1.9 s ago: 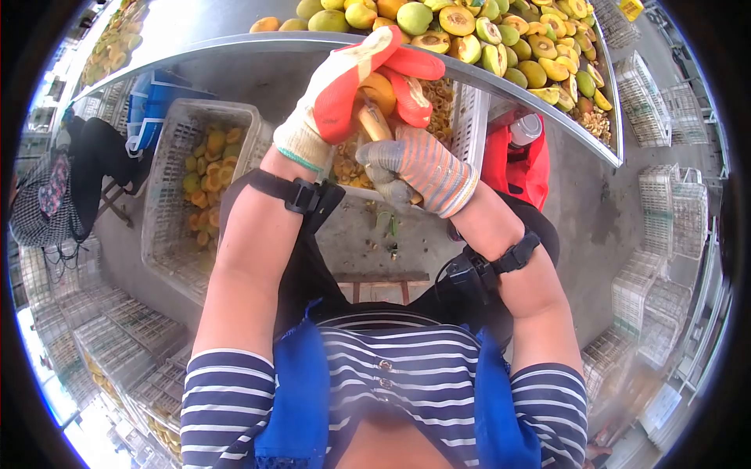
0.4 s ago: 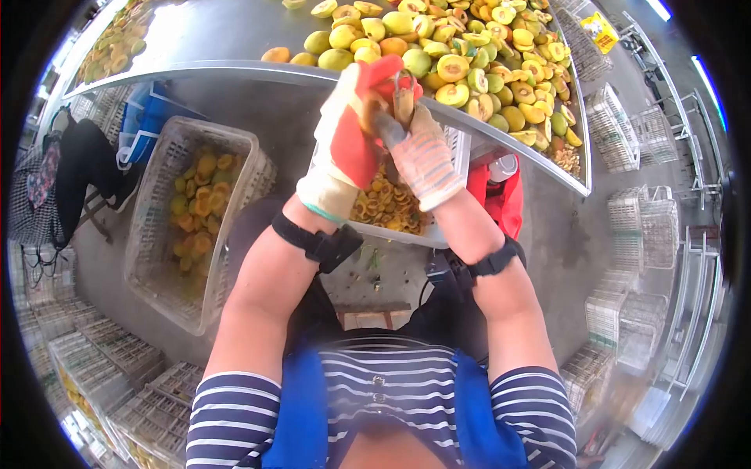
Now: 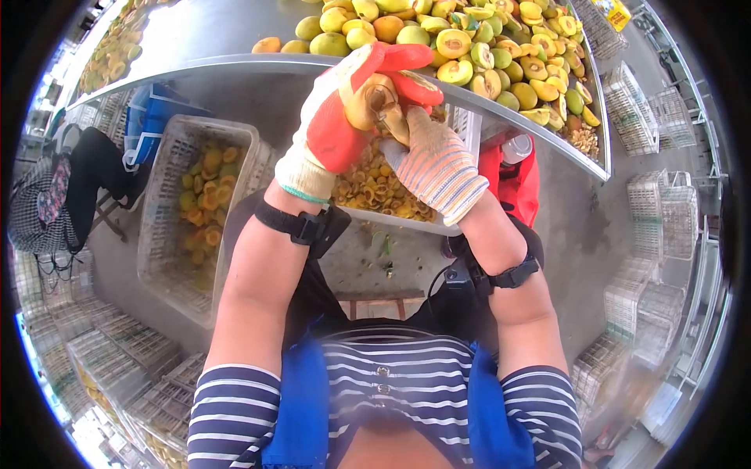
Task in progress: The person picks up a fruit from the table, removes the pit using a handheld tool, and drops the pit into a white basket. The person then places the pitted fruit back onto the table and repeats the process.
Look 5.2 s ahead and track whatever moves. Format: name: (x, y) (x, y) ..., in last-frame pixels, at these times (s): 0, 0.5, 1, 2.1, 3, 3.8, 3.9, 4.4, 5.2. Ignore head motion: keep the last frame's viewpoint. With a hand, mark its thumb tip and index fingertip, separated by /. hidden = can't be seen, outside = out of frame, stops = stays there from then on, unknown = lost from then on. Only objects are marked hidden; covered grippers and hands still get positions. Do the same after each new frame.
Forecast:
wooden-handled pitting tool: (394, 121) (389, 148) (370, 145) (454, 48) (400, 118) (395, 126) (390, 123) (398, 129) (377, 145)
yellow-orange fruit half: (371, 101) (373, 125) (371, 112) hidden hidden hidden hidden hidden hidden
yellow fruit half: (455, 73) (455, 73) (455, 73) hidden (379, 96) (382, 96) (385, 94) (370, 106) (372, 125)
left hand: (388, 63)/(421, 58) (409, 82)/(433, 95) (382, 68)/(423, 86) (266, 60)/(271, 47) (367, 55)/(398, 44) (375, 62)/(402, 48) (379, 62)/(403, 47) (365, 66)/(400, 64) (392, 94)/(407, 103)
right hand: (380, 142)/(405, 116) (378, 177)/(385, 169) (351, 182)/(352, 186) (446, 66)/(470, 59) (392, 146)/(399, 129) (378, 157)/(379, 147) (379, 156)/(385, 145) (399, 148)/(408, 128) (394, 152)/(398, 141)

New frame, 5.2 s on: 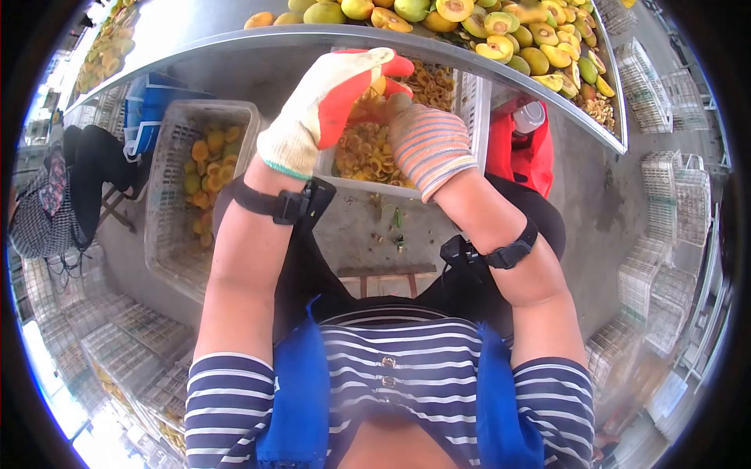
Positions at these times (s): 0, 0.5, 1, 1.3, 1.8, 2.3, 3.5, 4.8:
wooden-handled pitting tool: (378, 110) (382, 103) (379, 111) (380, 127) (450, 59) outside (393, 32) (364, 85)
orange fruit half: hidden hidden hidden hidden hidden hidden (320, 44) (351, 51)
left hand: (388, 52)/(407, 63) (392, 34)/(422, 48) (384, 24)/(430, 48) (368, 29)/(428, 44) (183, 86)/(170, 90) (240, 18)/(264, 7) (282, 11)/outside (332, 19)/(352, 5)
right hand: (396, 116)/(400, 105) (368, 148)/(366, 142) (371, 144)/(369, 147) (372, 160)/(369, 153) (421, 81)/(447, 60) (399, 8)/outside (352, 72)/(374, 38) (355, 110)/(349, 100)

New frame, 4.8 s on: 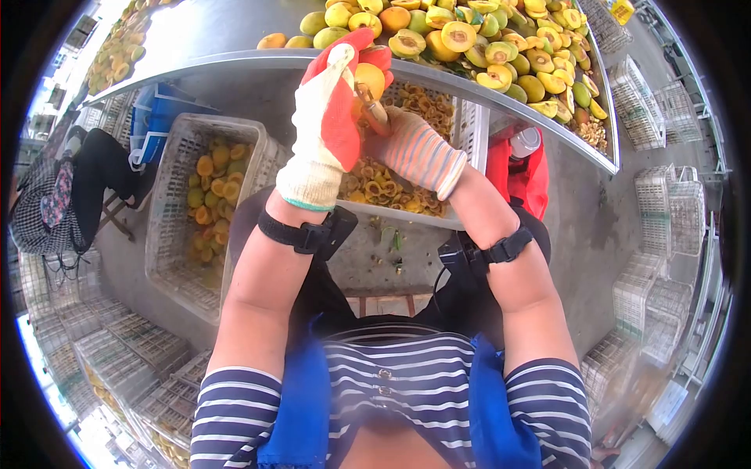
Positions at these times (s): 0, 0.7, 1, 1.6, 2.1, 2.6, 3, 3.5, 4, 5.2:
wooden-handled pitting tool: (374, 114) (374, 123) (383, 126) (436, 135) (359, 24) (315, 48) (403, 120) (407, 125) (392, 128) (387, 137)
orange fruit half: (367, 83) (368, 89) (386, 94) (375, 94) hidden hidden hidden hidden hidden hidden
yellow-green fruit half: (406, 43) (406, 43) (406, 43) (406, 43) (406, 43) (313, 87) (377, 98) (394, 105) (381, 116) (395, 113)
left hand: (352, 51)/(369, 38) (350, 40)/(381, 33) (379, 38)/(420, 46) (350, 43)/(391, 51) (229, 62)/(238, 50) (278, 54)/(298, 38) (357, 43)/(401, 49) (396, 56)/(430, 71) (393, 65)/(415, 88) (417, 62)/(443, 101)
right hand: (365, 137)/(359, 127) (360, 160)/(360, 161) (375, 180)/(370, 166) (419, 181)/(422, 177) (350, 48)/(374, 31) (289, 74)/(313, 44) (402, 138)/(415, 116) (415, 142)/(422, 133) (413, 141)/(416, 135) (378, 179)/(378, 175)

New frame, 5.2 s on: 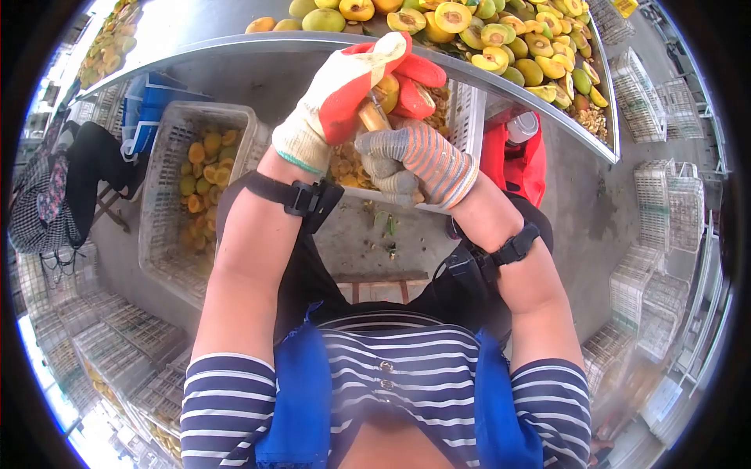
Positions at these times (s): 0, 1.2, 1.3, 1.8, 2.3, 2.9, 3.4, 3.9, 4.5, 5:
wooden-handled pitting tool: (373, 117) (403, 4) outside (375, 85) (367, 89) (381, 88) (374, 100) (367, 102) (362, 116) (370, 128)
yellow-green fruit half: (406, 21) (387, 11) (386, 2) (332, 61) (356, 62) (377, 69) (362, 70) (362, 70) (357, 86) (374, 100)
left hand: (402, 37)/(432, 78) (287, 25)/(301, 17) (279, 17)/(292, 8) (310, 15)/(360, 17) (336, 21)/(380, 37) (374, 32)/(393, 43) (356, 25)/(395, 26) (337, 21)/(379, 21) (374, 32)/(413, 61) (406, 62)/(427, 88)
right hand: (364, 161)/(364, 156) (381, 24)/(399, 2) (370, 18)/(394, 0) (361, 105)/(383, 76) (366, 103)/(378, 95) (369, 106)/(374, 100) (349, 132)/(348, 120) (339, 132)/(339, 111) (352, 165)/(344, 153) (358, 168)/(357, 168)

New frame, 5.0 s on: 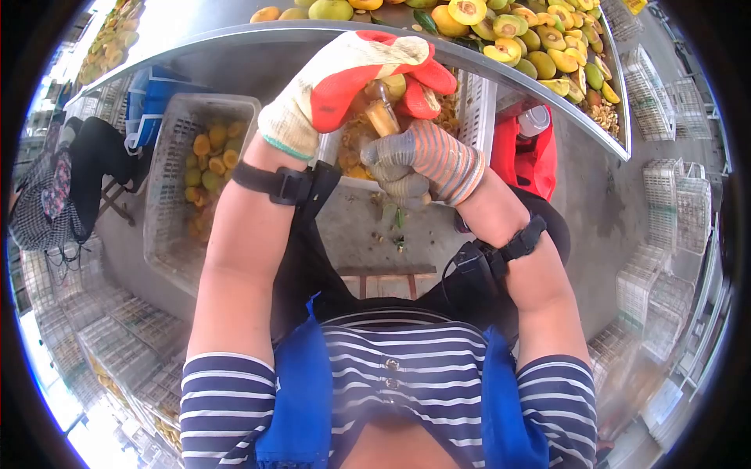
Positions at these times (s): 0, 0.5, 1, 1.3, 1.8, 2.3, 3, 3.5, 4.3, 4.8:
wooden-handled pitting tool: (381, 118) (411, 121) (454, 108) (448, 186) outside outside (404, 96) (393, 116) (384, 113) (387, 112)
yellow-green fruit half: (386, 88) (420, 92) (397, 59) (235, 94) hidden hidden hidden hidden hidden hidden
orange fruit half: outside outside outside outside outside (319, 29) (380, 74) (373, 86) (379, 80) (386, 78)
left hand: (420, 49)/(441, 77) (456, 58)/(466, 85) (385, 3)/(432, 19) (228, 43)/(256, 46) (216, 45)/(228, 33) (224, 23)/outside (402, 14)/(439, 40) (412, 38)/(431, 76) (394, 19)/(429, 51) (398, 18)/(437, 48)
right hand: (368, 160)/(367, 160) (387, 148)/(391, 151) (429, 145)/(439, 140) (460, 209)/(461, 204) (357, 1)/outside (294, 23)/(318, 23) (395, 117)/(411, 99) (383, 153)/(381, 144) (361, 157)/(350, 135) (376, 152)/(363, 141)

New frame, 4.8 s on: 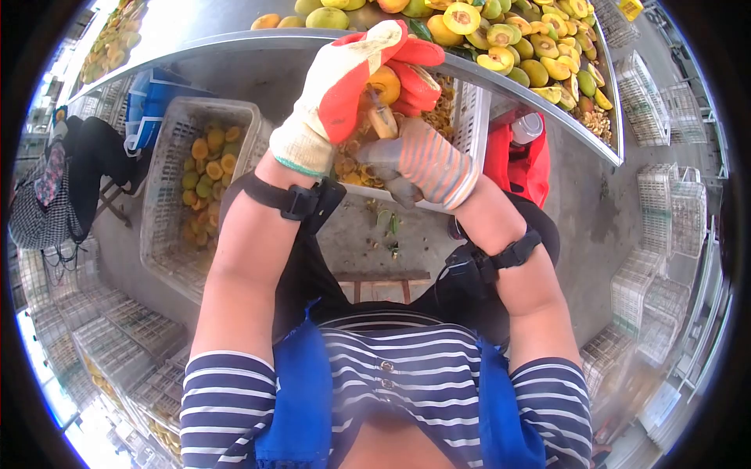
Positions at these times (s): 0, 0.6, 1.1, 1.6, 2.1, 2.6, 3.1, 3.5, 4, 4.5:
wooden-handled pitting tool: (381, 120) (388, 135) (444, 130) (440, 139) outside (387, 14) (388, 86) (381, 99) (381, 104) (373, 115)
orange fruit half: (381, 87) (394, 103) (394, 82) hidden hidden hidden hidden hidden hidden hidden
orange fruit half: (393, 4) (393, 4) (393, 4) (393, 4) outside (315, 64) (361, 59) (370, 67) (379, 71) (371, 83)
left hand: (393, 29)/(430, 58) (425, 50)/(451, 89) (391, 21)/(435, 37) (193, 85)/(186, 81) (244, 25)/(256, 19) (283, 35)/(318, 19) (333, 9)/(370, 4) (345, 19)/(373, 10) (368, 24)/(382, 13) (370, 34)/(405, 39)
right hand: (370, 158)/(358, 148) (371, 167)/(373, 163) (425, 164)/(423, 161) (451, 157)/(437, 137) outside (339, 60)/(378, 21) (379, 109)/(383, 94) (347, 121)/(349, 106) (354, 151)/(340, 139) (346, 145)/(340, 116)

